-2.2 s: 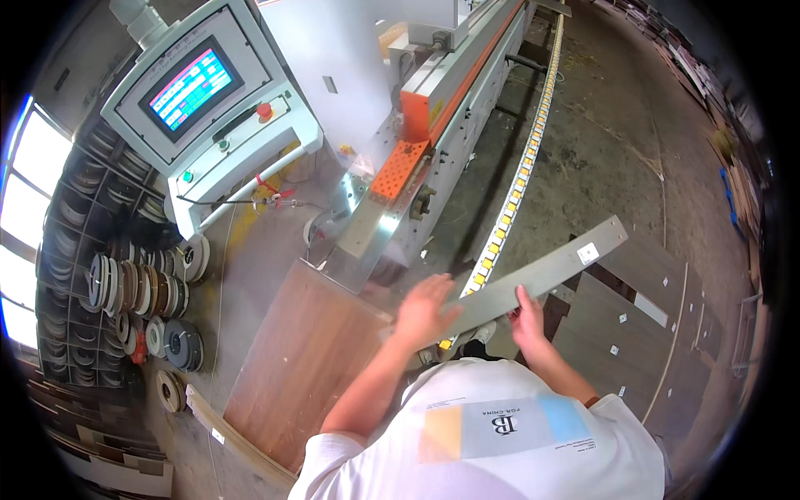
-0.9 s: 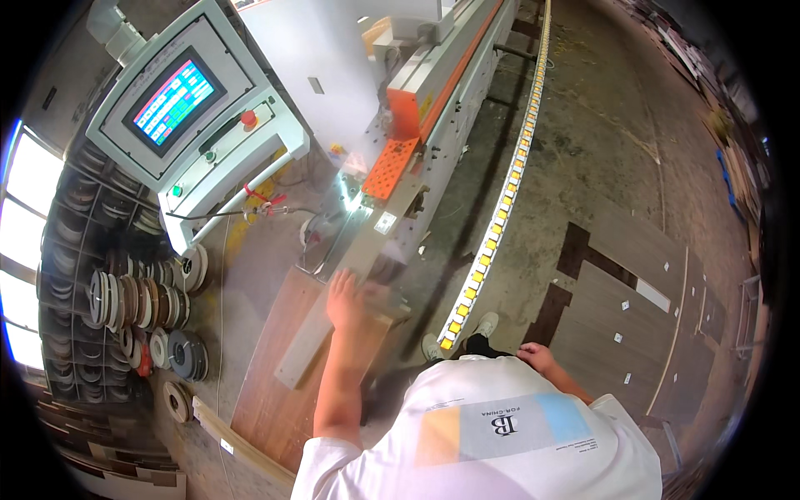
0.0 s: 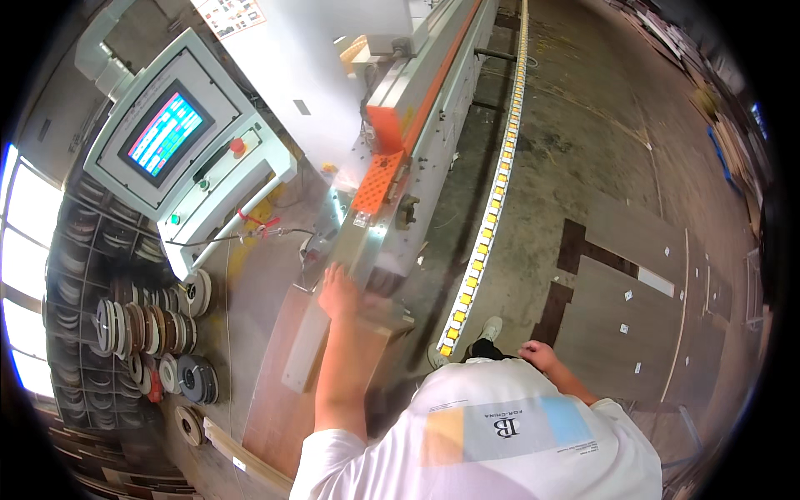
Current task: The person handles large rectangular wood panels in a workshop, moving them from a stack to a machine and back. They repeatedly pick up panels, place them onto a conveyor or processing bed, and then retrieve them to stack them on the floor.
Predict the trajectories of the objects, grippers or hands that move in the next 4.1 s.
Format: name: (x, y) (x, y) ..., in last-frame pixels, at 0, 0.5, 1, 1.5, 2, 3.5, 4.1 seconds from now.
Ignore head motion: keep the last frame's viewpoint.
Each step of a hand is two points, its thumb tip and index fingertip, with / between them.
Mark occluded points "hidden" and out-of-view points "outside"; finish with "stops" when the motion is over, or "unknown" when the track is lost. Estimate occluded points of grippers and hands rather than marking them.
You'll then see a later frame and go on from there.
left hand: (347, 278)/(340, 267) (347, 278)/(339, 266) (352, 268)/(345, 257) (364, 237)/(359, 225) (339, 294)/(335, 282) (496, 386)/(495, 386) (637, 373)/(635, 373)
right hand: (519, 353)/(522, 351) (523, 358)/(525, 356) (523, 354)/(525, 352) (530, 357)/(533, 355) (521, 363)/(523, 362) (577, 442)/(572, 440) (640, 418)/(634, 419)

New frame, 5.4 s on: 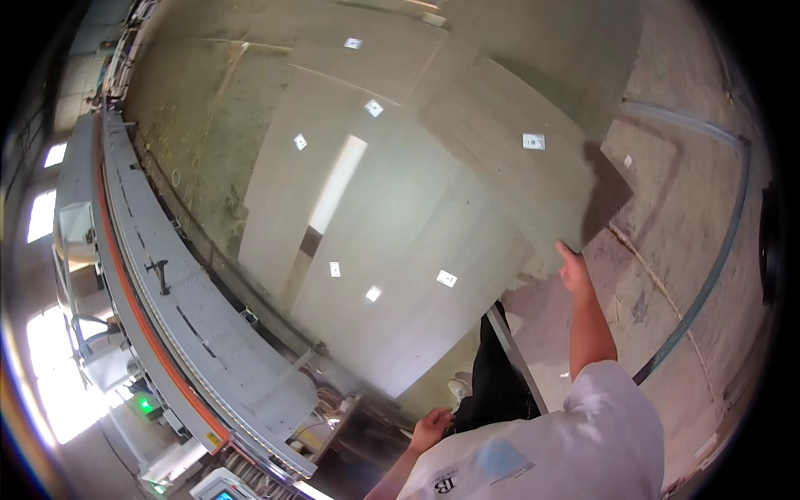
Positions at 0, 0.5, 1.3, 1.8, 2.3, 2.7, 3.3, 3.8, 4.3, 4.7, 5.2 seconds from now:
wide grey wood panel: (525, 152) (441, 362) (279, 496) (264, 495) (273, 474) (274, 473) (264, 494) outside outside stops
air blow gun with hose: (264, 488) (264, 488) (264, 488) (264, 488) (264, 488) (267, 493) outside outside (327, 499) (339, 495) (312, 492)
left hand: (446, 418)/(448, 413) (435, 442)/(440, 435) (406, 472)/(405, 465) (354, 491)/(355, 486) (280, 480)/(279, 480) (270, 488)/(272, 489) (314, 497)/(315, 498) outside/(345, 497) (332, 494)/(338, 494) (345, 494)/(345, 488) (318, 489)/(319, 485)
right hand: (565, 241)/(564, 239) (524, 347)/(523, 333) (335, 467)/(329, 458) (305, 454)/(307, 450) (307, 446)/(311, 439) (314, 452)/(319, 446) (308, 447)/(314, 446) (305, 442)/(315, 440) (295, 448)/(304, 448) (300, 445)/(309, 443) (303, 452)/(314, 441)

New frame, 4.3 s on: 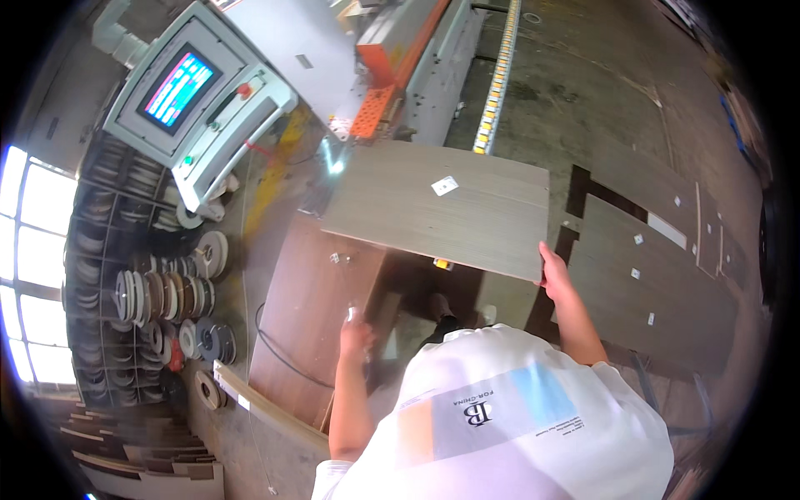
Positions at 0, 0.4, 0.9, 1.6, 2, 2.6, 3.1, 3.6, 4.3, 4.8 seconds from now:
wide grey wood panel: (440, 206) (446, 207) (440, 211) (444, 166) (468, 128) (498, 6) stops
air blow gun with hose: (350, 310) (413, 334) (361, 278) (405, 246) (428, 230) (472, 276) (499, 288) (475, 278) (293, 197) (269, 156)
left hand: (356, 310)/(362, 321) (412, 339)/(407, 331) (373, 284)/(371, 281) (410, 259)/(403, 252) (429, 246)/(416, 240) (464, 283)/(458, 269) (491, 295)/(486, 276) (468, 286)/(460, 269) (299, 210)/(299, 203) (267, 160)/(266, 161)
right hand: (543, 242)/(534, 253) (546, 249)/(536, 258) (520, 252)/(516, 259) (520, 197)/(515, 209) (546, 168)/(533, 171) (541, 385)/(536, 387) (524, 367)/(524, 366) (540, 332)/(535, 335) (549, 272)/(543, 276) (557, 321)/(554, 324)

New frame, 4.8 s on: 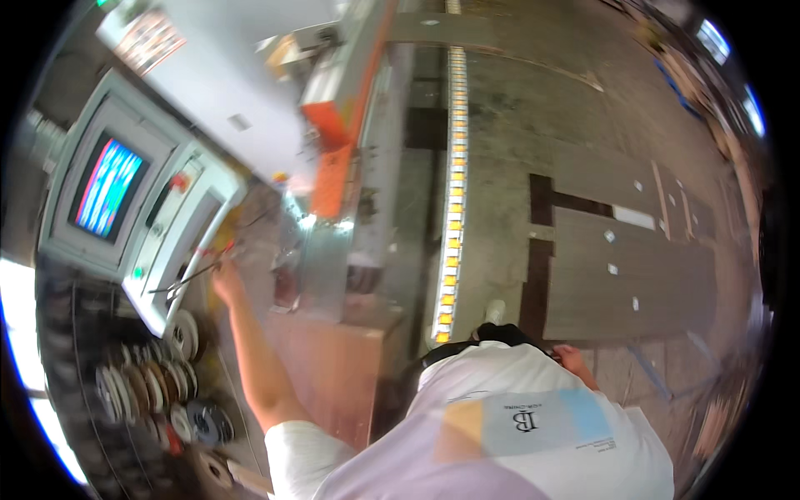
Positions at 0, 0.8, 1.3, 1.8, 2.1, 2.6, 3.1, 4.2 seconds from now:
left hand: (223, 257)/(222, 257) (512, 229)/(509, 225) (513, 121)/(508, 124) (544, 78)/(542, 80) (502, 66)/(499, 69) (574, 71)/(571, 72) (647, 110)/(644, 111) (689, 208)/(689, 209)
right hand: (555, 347)/(551, 350) (566, 241)/(564, 247) (582, 216)/(579, 219) (556, 165)/(554, 169) (596, 120)/(592, 123) (595, 147)/(594, 148) (621, 134)/(617, 137) (682, 196)/(673, 201)

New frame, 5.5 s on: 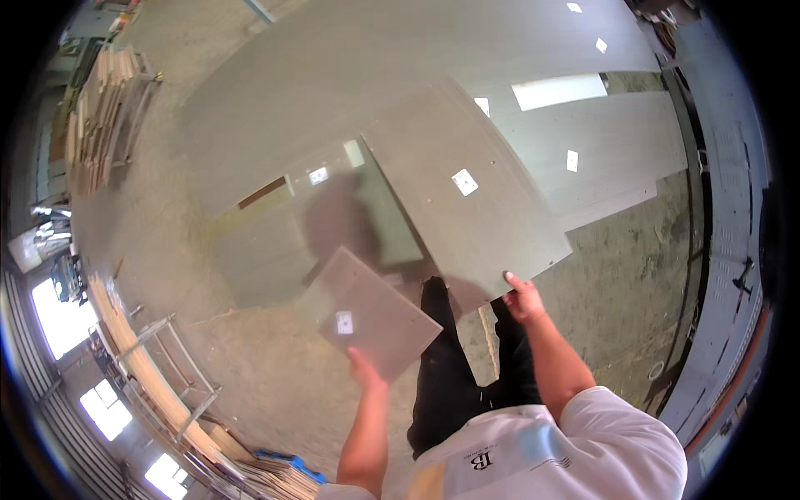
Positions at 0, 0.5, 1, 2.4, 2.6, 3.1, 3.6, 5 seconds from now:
small grey wood panel: (371, 315) (362, 385) (478, 305) (739, 127) hidden hidden hidden hidden
wide grey wood panel: (462, 190) (520, 151) (678, 346) hidden hidden hidden hidden hidden
left hand: (351, 348)/(364, 344) (353, 407)/(371, 389) (424, 329)/(437, 320) (733, 121)/(723, 127) unknown
right hand: (508, 274)/(509, 270) (554, 193)/(548, 195) (685, 388)/(679, 383) (760, 298)/(758, 289) (747, 289)/(744, 279) (744, 264)/(730, 255) (742, 166)/(726, 161) unknown

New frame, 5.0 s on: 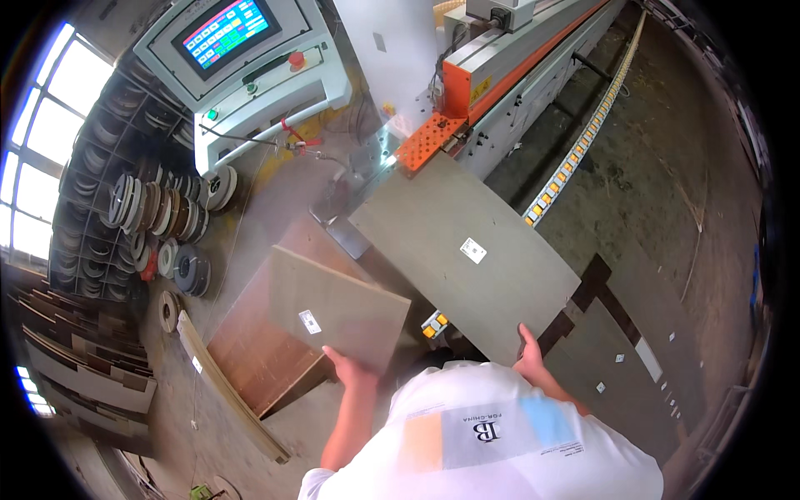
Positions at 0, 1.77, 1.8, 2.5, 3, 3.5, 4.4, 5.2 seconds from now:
small grey wood panel: (335, 310) (370, 240) (372, 238) (378, 223) (398, 211) (403, 211) (420, 190) (473, 149)
wide grey wood panel: (465, 250) (571, 112) stops
left hand: (326, 345)/(343, 333) (403, 254)/(416, 256) (407, 253)/(419, 257) (387, 281)/(378, 255) (391, 276)/(387, 239) (379, 273)/(385, 234) (413, 248)/(414, 211) (475, 225)/(474, 205)
right hand: (525, 322)/(511, 321) (581, 255)/(569, 259) (577, 262)/(566, 267) (535, 337)/(536, 339) (528, 357)/(529, 361) (528, 362)/(527, 366) (537, 365)/(536, 370) (537, 375)/(535, 377)

